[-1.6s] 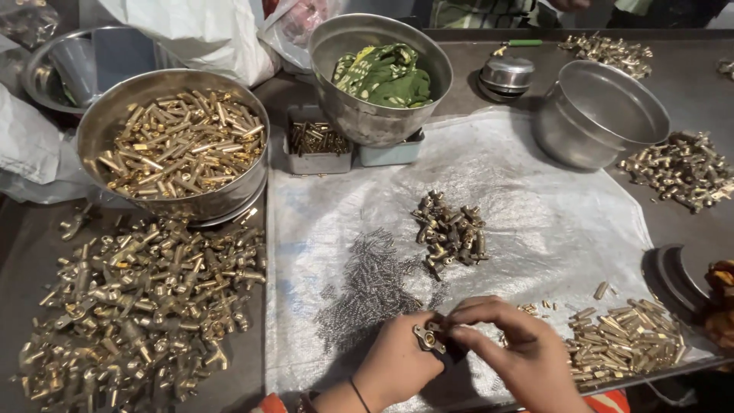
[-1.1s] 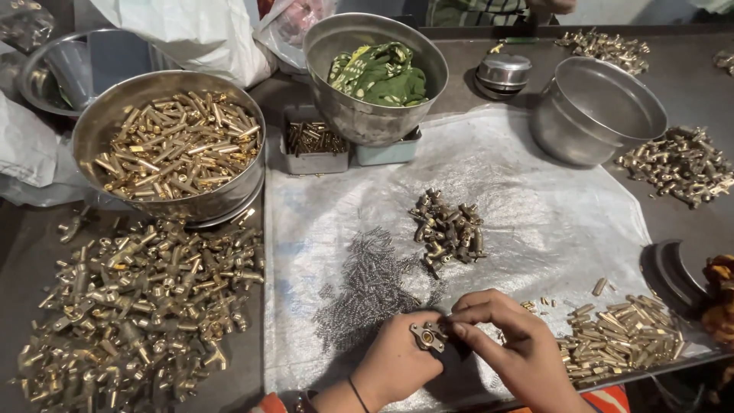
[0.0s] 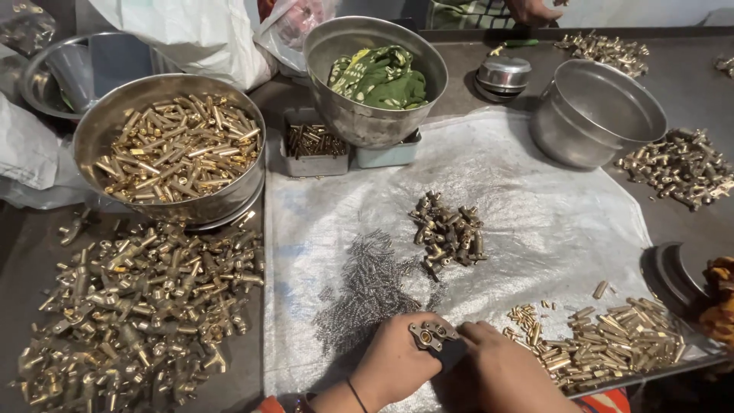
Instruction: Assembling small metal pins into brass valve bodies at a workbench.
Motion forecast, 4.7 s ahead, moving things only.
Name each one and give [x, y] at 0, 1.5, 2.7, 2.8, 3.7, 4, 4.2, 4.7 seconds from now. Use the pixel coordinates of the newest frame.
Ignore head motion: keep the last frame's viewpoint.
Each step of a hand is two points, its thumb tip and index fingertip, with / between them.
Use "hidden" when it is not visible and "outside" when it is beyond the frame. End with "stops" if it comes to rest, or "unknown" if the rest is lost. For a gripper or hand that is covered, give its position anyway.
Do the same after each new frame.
bunch of brass valve bodies: [431, 335] [431, 338] [434, 334] [436, 335] [416, 318] [419, 322] [437, 334] [433, 345]
left hand: [439, 354]/[453, 338] [439, 361]/[454, 343] [430, 352]/[445, 322] [434, 354]/[446, 325] [447, 329]/[441, 317] [438, 338]/[445, 323] [449, 353]/[455, 336] [455, 366]/[445, 346]
right hand: [472, 374]/[460, 342] [515, 364]/[501, 333] [502, 367]/[490, 344] [505, 357]/[497, 331] [499, 334]/[496, 312] [485, 343]/[466, 318] [476, 330]/[476, 309] [446, 353]/[451, 342]

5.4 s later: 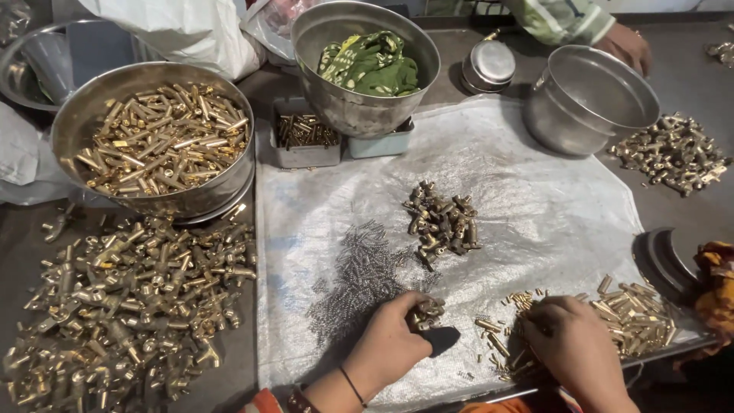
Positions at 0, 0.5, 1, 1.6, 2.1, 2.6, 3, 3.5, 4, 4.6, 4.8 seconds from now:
bunch of brass valve bodies: [425, 313] [438, 330] [436, 337] [422, 336] [414, 332] [421, 337] [427, 345] [411, 332] [407, 322] [406, 313] [401, 312]
left hand: [434, 342]/[436, 309] [435, 358]/[454, 337] [434, 362]/[442, 348] [426, 317]/[445, 325] [417, 297]/[434, 325] [419, 309]/[434, 322] [430, 317]/[439, 331] [410, 297]/[426, 319] [402, 288]/[418, 311] [394, 273]/[421, 305] [391, 273]/[417, 303]
right hand: [520, 324]/[531, 315] [469, 315]/[461, 304] [467, 328]/[460, 318] [501, 317]/[499, 302] [485, 343]/[490, 328] [453, 337]/[457, 321] [447, 344]/[451, 327] [520, 292]/[523, 283] [563, 293]/[571, 286] [557, 296]/[564, 288] [531, 279]/[527, 271]

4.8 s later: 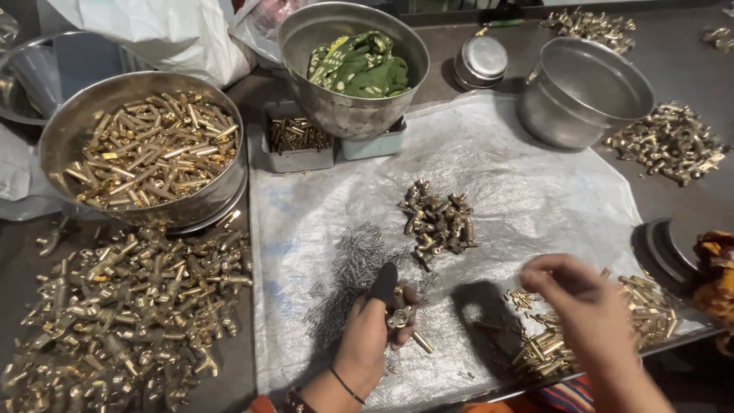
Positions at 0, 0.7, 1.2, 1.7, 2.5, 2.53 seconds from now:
bunch of brass valve bodies: [399, 314] [406, 322] [419, 323] [405, 318] stops
left hand: [387, 275]/[415, 305] [387, 286]/[410, 306] [419, 313]/[427, 311] [400, 300]/[411, 303] stops
right hand: [530, 278]/[526, 270] [424, 318]/[420, 285] [449, 327]/[446, 278] [538, 298]/[529, 282] [433, 336]/[431, 321] [432, 336]/[431, 320]

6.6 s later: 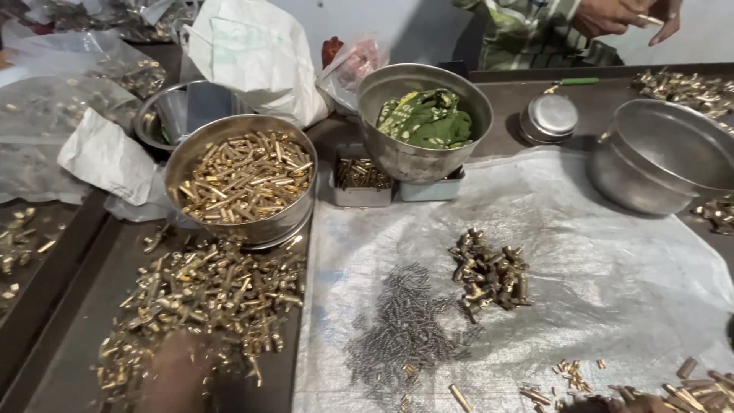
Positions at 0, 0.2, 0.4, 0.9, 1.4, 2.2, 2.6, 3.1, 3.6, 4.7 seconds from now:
bunch of brass valve bodies: hidden hidden hidden hidden [479, 291] [490, 376] [431, 294] [482, 363] [496, 391] [465, 360]
left hand: [261, 380]/[252, 332] [389, 361]/[384, 307] [475, 324]/[473, 304] [471, 310]/[468, 305] [463, 309]/[459, 305] [494, 381]/[505, 348] [442, 310]/[447, 283] [474, 390]/[500, 371] [491, 402]/[503, 388] [473, 344]/[480, 372]

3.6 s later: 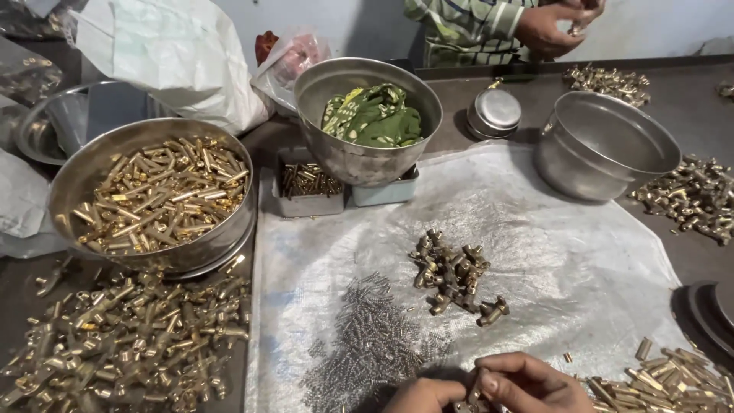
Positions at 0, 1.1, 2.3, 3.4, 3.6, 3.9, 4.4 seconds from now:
bunch of brass valve bodies: [470, 402] [438, 376] [432, 396] [429, 369] [434, 370] [432, 374] [430, 363]
brass valve body: [493, 311] [493, 311] [493, 311] [456, 300] [451, 339] [446, 366] hidden
left hand: outside/[477, 397] [445, 358]/[455, 386] [433, 356]/[436, 385] [436, 398]/[450, 373] [441, 392]/[452, 364] [444, 389]/[453, 370] [433, 389]/[449, 362]
right hand: [493, 380]/[489, 365] [607, 345]/[601, 328] [458, 391]/[461, 377] [445, 337]/[437, 318] [456, 348]/[452, 332] [463, 367]/[463, 358] outside/[491, 402]

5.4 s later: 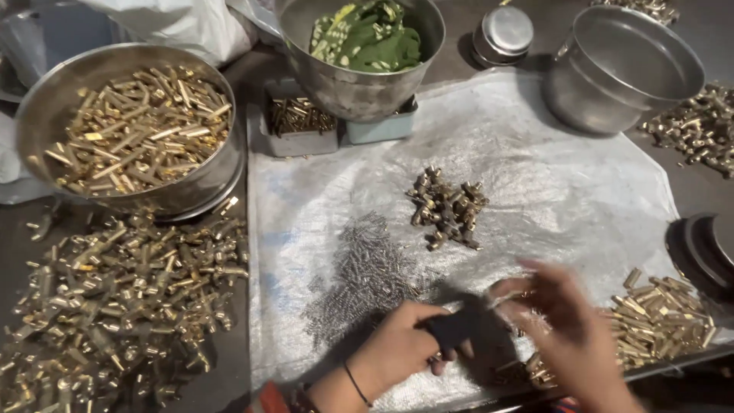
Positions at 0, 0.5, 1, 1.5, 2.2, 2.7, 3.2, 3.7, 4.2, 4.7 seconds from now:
bunch of brass valve bodies: [442, 348] [437, 334] [414, 324] [423, 329] [418, 327] [423, 306] [446, 319] [435, 322] [443, 330] [447, 320]
brass valve body: hidden hidden hidden hidden [467, 236] [453, 289] hidden hidden hidden hidden
left hand: [463, 327]/[473, 342] [448, 311]/[460, 326] [412, 287]/[427, 308] [419, 303]/[428, 314] [419, 280]/[439, 326] [442, 319]/[443, 286] [447, 338]/[457, 317] [442, 345]/[459, 318] [460, 350]/[463, 333] [465, 341]/[467, 335]
right hand: [512, 318]/[515, 279] [516, 353]/[507, 324] [453, 329]/[446, 302] [443, 325]/[441, 306] [460, 258]/[463, 233] [473, 272]/[467, 254] [441, 283]/[434, 260] [478, 324]/[474, 308] [499, 340]/[498, 325] [594, 309]/[604, 302]

